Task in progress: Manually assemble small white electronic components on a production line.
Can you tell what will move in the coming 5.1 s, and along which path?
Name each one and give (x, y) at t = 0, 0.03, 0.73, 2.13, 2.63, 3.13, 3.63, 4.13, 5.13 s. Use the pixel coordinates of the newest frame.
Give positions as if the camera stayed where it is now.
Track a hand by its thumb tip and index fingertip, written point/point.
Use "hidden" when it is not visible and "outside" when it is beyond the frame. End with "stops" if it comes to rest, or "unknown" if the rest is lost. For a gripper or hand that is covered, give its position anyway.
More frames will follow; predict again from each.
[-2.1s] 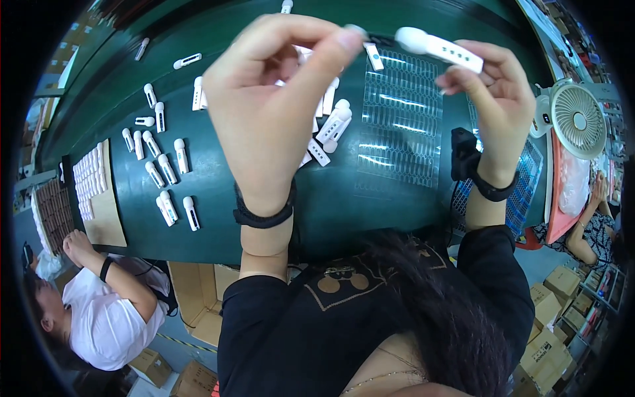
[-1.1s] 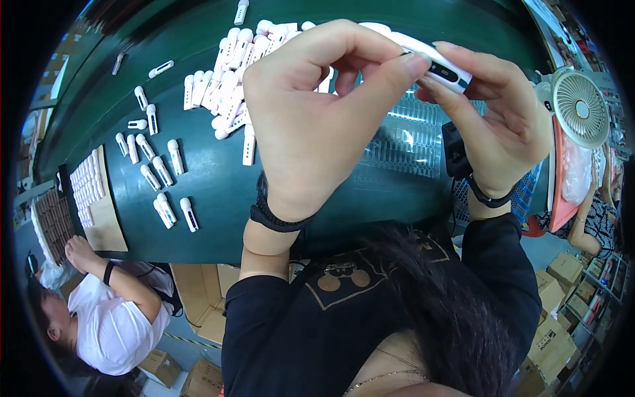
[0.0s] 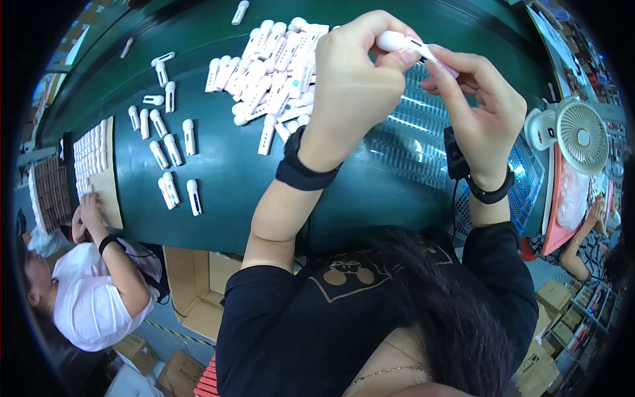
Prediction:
white wand-shaped device: (415, 50) (411, 48) (253, 0) stops
white wand-shaped device: (240, 12) (240, 12) (223, 14) (477, 56) (474, 71) (472, 75) (461, 72) (463, 67) outside
clear plastic backing sheet: (409, 139) (409, 139) (409, 139) (409, 139) (409, 139) (409, 139) (409, 139) (409, 139) (406, 124)
black oblong sticker: hidden hidden hidden (467, 78) (490, 85) (487, 89) (475, 87) (467, 76) hidden
left hand: (424, 66)/(423, 46) (423, 71)/(422, 47) (227, 18)/(213, 24) (425, 57)/(419, 27) (449, 67)/(440, 39) (451, 69)/(444, 41) (448, 61)/(441, 30) (454, 65)/(450, 56) (413, 129)/(421, 90)
right hand: (438, 71)/(440, 47) (435, 69)/(436, 45) (398, 20)/(408, 3) (466, 73)/(475, 44) (467, 91)/(487, 62) (470, 96)/(484, 64) (468, 92)/(475, 67) (466, 84)/(468, 61) (492, 72)/(495, 71)

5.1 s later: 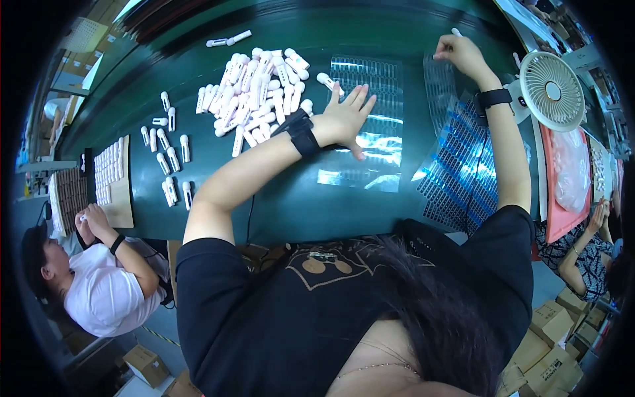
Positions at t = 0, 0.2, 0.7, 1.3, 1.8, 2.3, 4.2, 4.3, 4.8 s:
clear plastic backing sheet: (363, 124) (369, 99) (376, 239) (276, 213) hidden hidden hidden hidden hidden
narrow clear plastic film: (440, 91) (440, 65) hidden hidden hidden hidden hidden hidden hidden
blue sheet of black stickers: (464, 169) (464, 169) (464, 169) (464, 169) (464, 169) (482, 173) (531, 95) (454, 88) (412, 125)
left hand: (366, 126)/(366, 89) (368, 114)/(372, 95) (432, 184)/(446, 150) (293, 220)/(296, 220) (326, 151)/(324, 142) (379, 195)/(385, 186) unknown
right hand: (439, 56)/(441, 54) (475, 19)/(479, 16) (443, 115)/(448, 94) (500, 206)/(503, 181) (513, 232)/(517, 216) (491, 210)/(516, 205) (616, 202)/(623, 196) (519, 176)/(519, 165) (442, 178)/(441, 175)

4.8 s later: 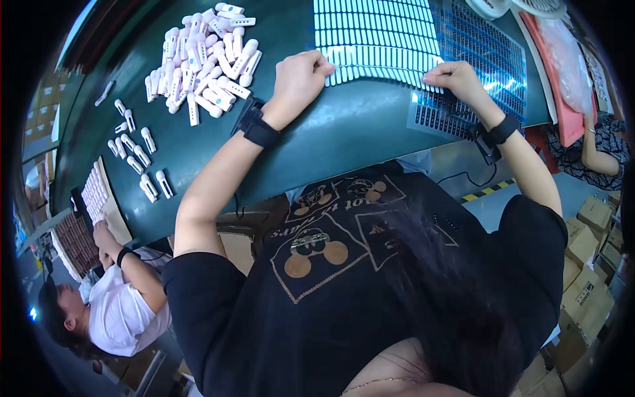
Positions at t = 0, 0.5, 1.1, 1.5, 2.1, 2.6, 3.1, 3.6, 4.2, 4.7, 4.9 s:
white wand-shaped device: hidden hidden hidden hidden outside outside outside (254, 2) stops
blue sheet of black stickers: (375, 35) (372, 30) (375, 27) (369, 26) hidden (362, 82) (357, 84) (347, 91) (345, 74) stops
left hand: (329, 70)/(324, 70) (376, 80)/(381, 61) (385, 120)/(379, 70) (320, 92)/(298, 57) outside outside outside (377, 15)/(374, 12) (401, 14)/(409, 1) outside outside
right hand: (427, 81)/(425, 78) (419, 68)/(433, 62) (419, 75)/(432, 68) (429, 80)/(429, 66) unknown

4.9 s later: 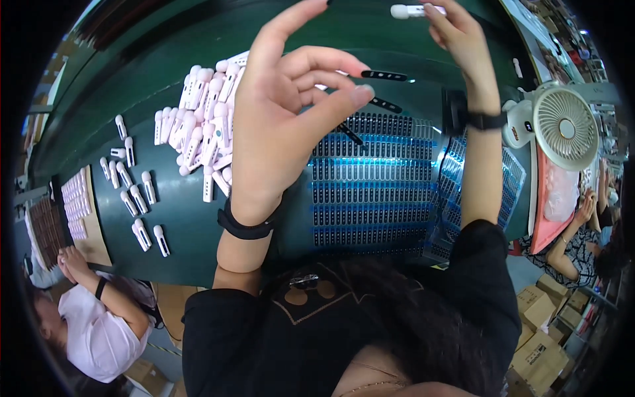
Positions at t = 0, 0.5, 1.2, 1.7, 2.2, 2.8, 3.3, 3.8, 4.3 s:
white wand-shaped device: (415, 11) (371, 84) (352, 90) (282, 96) (315, 32) (284, 29) stops
white wand-shaped device: (526, 94) (526, 94) (526, 94) (526, 94) (444, 41) (379, 18) (368, 84) (365, 89) (350, 86)
black oblong sticker: (386, 75) (400, 102) (398, 100) (392, 94) (356, 28) hidden hidden hidden hidden
black oblong sticker: (385, 104) hidden hidden hidden hidden (318, 73) (352, 91) (373, 97) (370, 90)
black oblong sticker: (350, 134) (360, 148) (365, 143) (342, 124) hidden hidden hidden hidden hidden
left hand: (370, 91)/(332, 9) (375, 96)/(339, 21) (370, 92)/(342, 30) (357, 77)/(331, 28) (327, 70)/(304, 29) (311, 96)/(256, 17) (342, 159)/(297, 56) (357, 162)/(341, 63) (361, 92)/(341, 13)
right hand: (430, 16)/(422, 8) (401, 103)/(403, 68) (394, 110)/(398, 76) (394, 104)/(392, 75) (362, 36)/(355, 26) (380, 30)/(382, 22) (378, 101)/(375, 64) (374, 106)/(373, 69) (373, 98)/(367, 66)

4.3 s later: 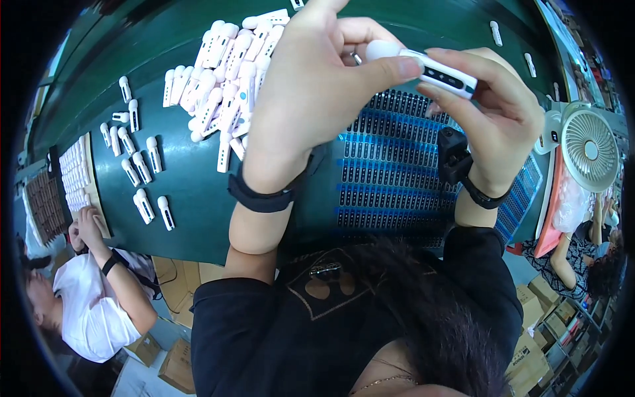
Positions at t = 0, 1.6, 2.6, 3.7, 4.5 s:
white wand-shaped device: hidden (442, 56) (422, 56) hidden outside
white wand-shaped device: (422, 67) outside stops
white wand-shaped device: (495, 33) (495, 33) (495, 33) (495, 33) outside
black oblong sticker: hidden (457, 72) (438, 64) hidden hidden
left hand: (433, 76)/outside (408, 60)/(401, 64) (407, 49)/(407, 43) (333, 1)/outside (315, 9)/(302, 8)
right hand: (437, 85)/(438, 49) (443, 80)/(453, 44) (431, 74)/(434, 42) (387, 28)/(371, 25) outside

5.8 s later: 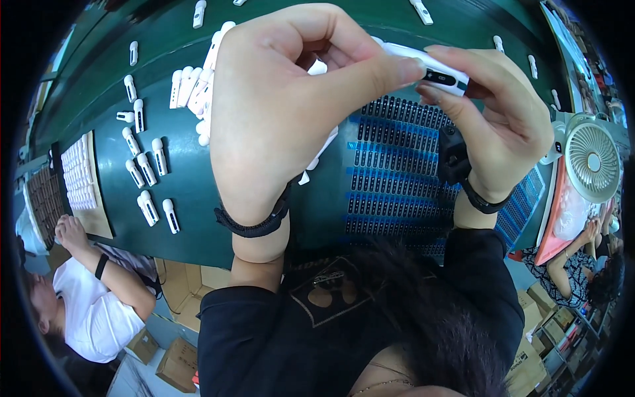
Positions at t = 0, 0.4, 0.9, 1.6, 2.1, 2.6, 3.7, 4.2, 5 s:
white wand-shaped device: (421, 66) (413, 64) (381, 38) hidden hidden hidden outside stops
white wand-shaped device: (421, 10) (421, 10) (421, 10) outside (417, 42) (411, 55) (390, 40) outside hidden
black oblong sticker: (439, 77) (433, 73) (404, 42) hidden hidden hidden hidden hidden hidden
black oblong sticker: hidden hidden hidden (367, 22) (425, 57) (426, 65) (404, 51) hidden hidden
left hand: (393, 72)/(375, 67) (397, 55)/(384, 54) (371, 35)/(363, 32) (340, 26)/outside (376, 59)/(361, 34) (368, 63)/(358, 40) (384, 46)/(385, 41) (341, 25)/(342, 22) (386, 98)/(388, 93)
right hand: (438, 86)/(439, 49) (434, 81)/(435, 46) (404, 47)/(398, 19) outside (435, 72)/(434, 32) (430, 84)/(431, 42) (420, 59)/(417, 34) outside (400, 96)/(410, 72)

